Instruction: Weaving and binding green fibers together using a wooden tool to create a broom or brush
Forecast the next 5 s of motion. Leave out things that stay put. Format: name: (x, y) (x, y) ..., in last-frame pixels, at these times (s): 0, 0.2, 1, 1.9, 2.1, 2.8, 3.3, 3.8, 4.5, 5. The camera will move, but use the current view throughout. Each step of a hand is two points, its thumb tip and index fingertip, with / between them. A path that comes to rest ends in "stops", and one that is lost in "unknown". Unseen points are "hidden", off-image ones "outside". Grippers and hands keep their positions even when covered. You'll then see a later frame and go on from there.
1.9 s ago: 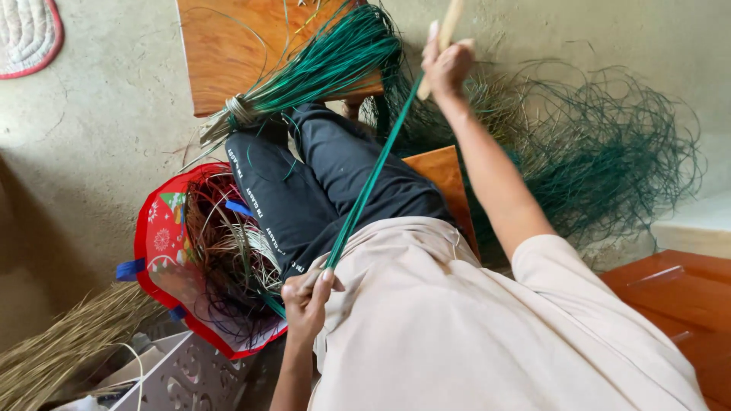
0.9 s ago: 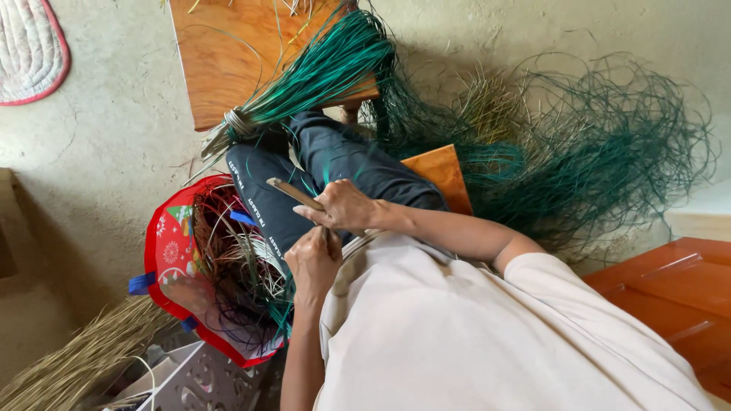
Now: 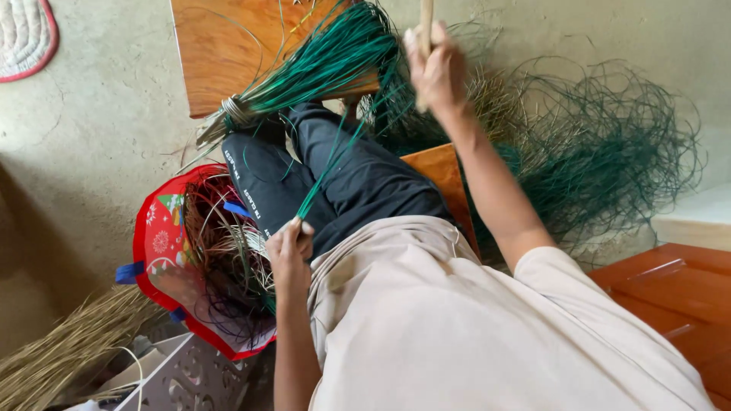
flat wooden stick: (425, 48) (362, 184) (374, 100) (338, 172) (326, 198) (313, 144) (427, 54) (344, 217) (362, 129) (449, 77)
small bunch of green fiber strands: (313, 196) (314, 195) (354, 204) (316, 205) (319, 218) (324, 205) (337, 199) (318, 183) (332, 211) (301, 191)
left hand: (294, 223)/(309, 234) (301, 211)/(314, 223) (349, 235)/(365, 254) (315, 224)/(324, 222) (318, 225)/(322, 227) (328, 226)/(330, 254) (283, 279)/(295, 301) (292, 227)/(304, 238) (316, 245)/(330, 261) (280, 254)/(294, 250)
right hand: (413, 43)/(419, 54) (340, 176)/(335, 172) (362, 92)/(369, 105) (320, 188)/(323, 187) (306, 202)/(313, 212) (295, 151)/(312, 157) (418, 32)/(419, 63) (320, 225)/(299, 218) (346, 123)/(356, 124) (435, 62)/(432, 65)

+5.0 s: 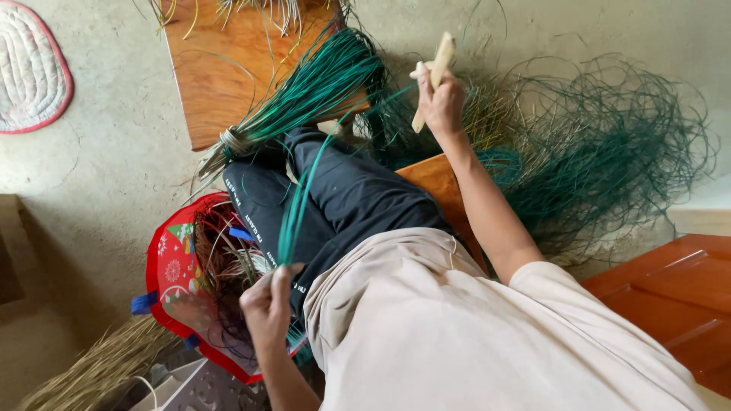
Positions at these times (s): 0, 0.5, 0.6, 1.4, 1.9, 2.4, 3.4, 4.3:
flat wooden stick: (433, 82) (420, 131) (395, 160) (329, 209) (310, 225) (372, 100) (329, 162) (438, 53)
small bunch of green fiber strands: (297, 209) (302, 217) (307, 212) (319, 238) (322, 246) (327, 227) (335, 216) (298, 196)
left hand: (281, 272)/(294, 267) (299, 251)/(312, 246) (304, 249)/(317, 246) (320, 248)/(322, 254) (325, 250)/(324, 264) (289, 315)/(299, 320) (334, 219)/(342, 237) (293, 233)/(302, 223)
right hand: (418, 69)/(416, 73) (400, 121)/(392, 133) (376, 156)/(375, 170) (307, 218)/(305, 211) (302, 236)/(321, 238) (359, 96)/(371, 122) (313, 166)/(334, 178) (420, 57)/(420, 57)

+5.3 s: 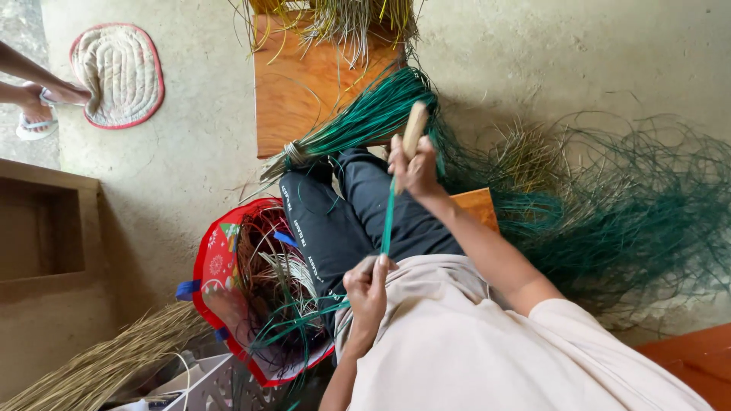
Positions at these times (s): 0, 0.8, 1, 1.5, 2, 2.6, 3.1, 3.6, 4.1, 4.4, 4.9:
flat wooden stick: (409, 144) (497, 108) (495, 118) (381, 218) (386, 181) (460, 131) (389, 237) (449, 126) (457, 140) (412, 180) (371, 224)
small bunch of green fiber strands: (387, 226) (357, 225) (360, 219) (374, 242) (384, 243) (346, 229) (367, 256) (375, 241) (329, 224) (338, 225) (362, 250)
left hand: (382, 258)/(395, 271) (352, 257)/(365, 256) (357, 250)/(367, 247) (371, 254)/(376, 251) (384, 263)/(386, 279) (339, 255)/(351, 253) (358, 249)/(370, 258) (349, 289)/(358, 303) (330, 255)/(335, 251) (339, 252)/(347, 248) (363, 256)/(367, 256)
right hand: (394, 143)/(401, 156) (484, 101)/(481, 98) (470, 120)/(465, 120) (361, 222)/(364, 227) (372, 183)/(384, 195) (443, 128)/(453, 116) (366, 238)/(354, 242) (437, 115)/(438, 134) (442, 132)/(436, 143) (394, 192)/(398, 210) (355, 232)/(355, 242)

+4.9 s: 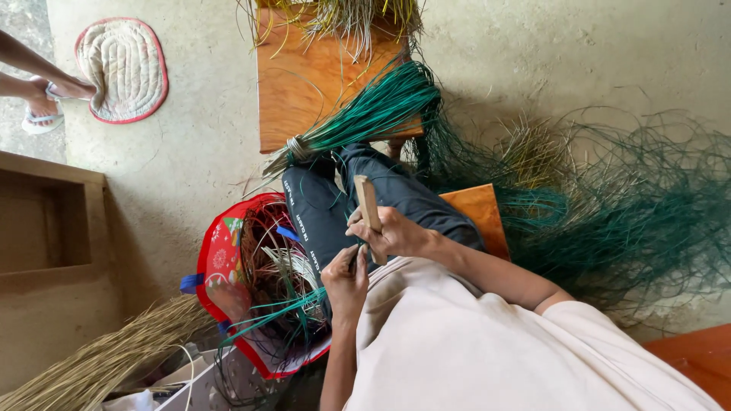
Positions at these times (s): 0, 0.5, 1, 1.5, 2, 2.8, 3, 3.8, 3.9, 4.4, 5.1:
flat wooden stick: (370, 217) (360, 226) (477, 103) (404, 222) (378, 206) (401, 180) (365, 221) (354, 218) (359, 204) (416, 133) (358, 197)
small bunch of green fiber strands: (361, 243) (363, 253) (364, 235) (355, 233) (370, 241) (366, 231) (360, 248) (366, 250) (370, 247) (360, 234) (364, 218)
left hand: (362, 249)/(366, 249) (368, 255)/(368, 262) (309, 297)/(316, 295) (349, 241)/(360, 249) (368, 248)/(379, 258) (362, 256)/(367, 257) (363, 253)/(367, 255) (370, 257)/(368, 271) (370, 254)/(370, 268) (326, 287)/(324, 287) (376, 230)/(372, 232)
right hand: (353, 225)/(354, 235) (350, 231)/(372, 243) (465, 97)/(466, 123) (379, 223)/(362, 211) (362, 210)/(369, 230) (383, 192)/(388, 200) (354, 239)/(367, 247) (345, 233)/(368, 242) (349, 217)/(368, 230) (407, 139)/(423, 160) (357, 208)/(375, 214)

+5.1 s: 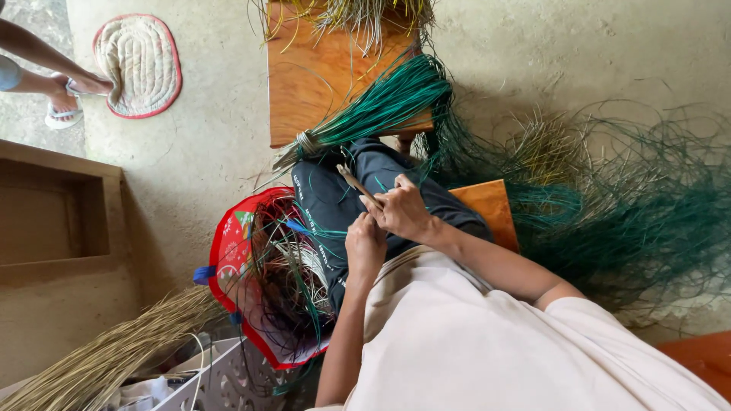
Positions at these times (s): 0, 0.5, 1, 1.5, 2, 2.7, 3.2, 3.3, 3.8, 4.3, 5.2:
flat wooden stick: (365, 193) (369, 190) (426, 127) (484, 110) (462, 152) (414, 135) (499, 113) (490, 111) (373, 206) (396, 145) (397, 202)
small bunch of green fiber strands: (371, 213) (376, 225) (361, 220) (310, 240) (346, 216) (378, 225) (272, 256) (323, 213) (355, 239) (377, 237) (340, 217)
left hand: (383, 226)/(379, 228) (381, 226)/(382, 234) (320, 268)/(331, 278) (177, 340)/(180, 345) (330, 238)/(342, 239) (363, 256)/(376, 268) (263, 280)/(268, 288) (303, 258)/(312, 258) (357, 240)/(360, 246) (364, 269)/(371, 283) (326, 235)/(339, 238)
right hand: (364, 203)/(382, 210) (363, 199)/(382, 212) (409, 126)/(426, 148) (473, 106)/(472, 133) (433, 157)/(418, 167) (395, 134)/(399, 165) (490, 107)/(492, 129) (477, 103)/(484, 114) (355, 216)/(344, 222) (382, 151)/(391, 178) (363, 214)/(355, 200)

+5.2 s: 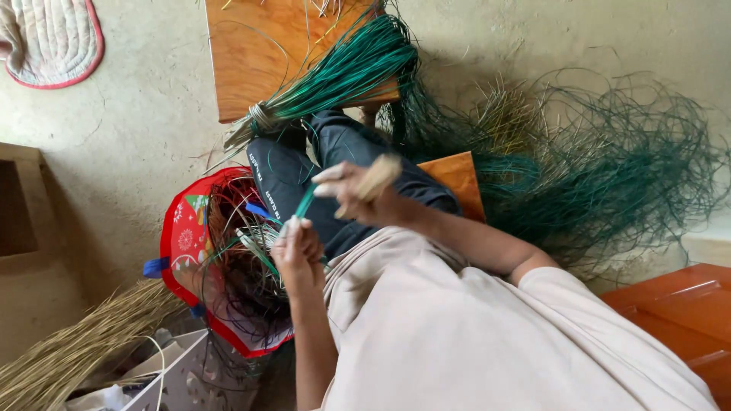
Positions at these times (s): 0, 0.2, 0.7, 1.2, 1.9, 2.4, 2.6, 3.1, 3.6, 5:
flat wooden stick: (369, 186) (348, 206) (426, 83) (455, 68) (346, 156) (505, 86) (472, 88) (400, 146) (378, 168) (579, 93)
small bunch of green fiber strands: (305, 202) (317, 211) (325, 211) (284, 188) (340, 202) (296, 214) (221, 194) (300, 208) (360, 187) (405, 165)
left hand: (290, 223)/(306, 226) (313, 221)/(327, 227) (273, 274)/(279, 292) (273, 232)/(281, 230) (343, 223)/(344, 234) (169, 294)/(185, 304) (223, 210)/(241, 206) (382, 211)/(352, 158) (349, 191)/(344, 196) (307, 218)/(302, 211)
right hand: (332, 200)/(322, 185) (322, 213)/(308, 210) (410, 75)/(405, 110) (436, 72)/(446, 82) (328, 166)/(337, 189) (495, 76)/(487, 97) (453, 96)/(454, 90) (369, 164)/(370, 173) (389, 184)/(368, 171) (576, 71)/(560, 71)

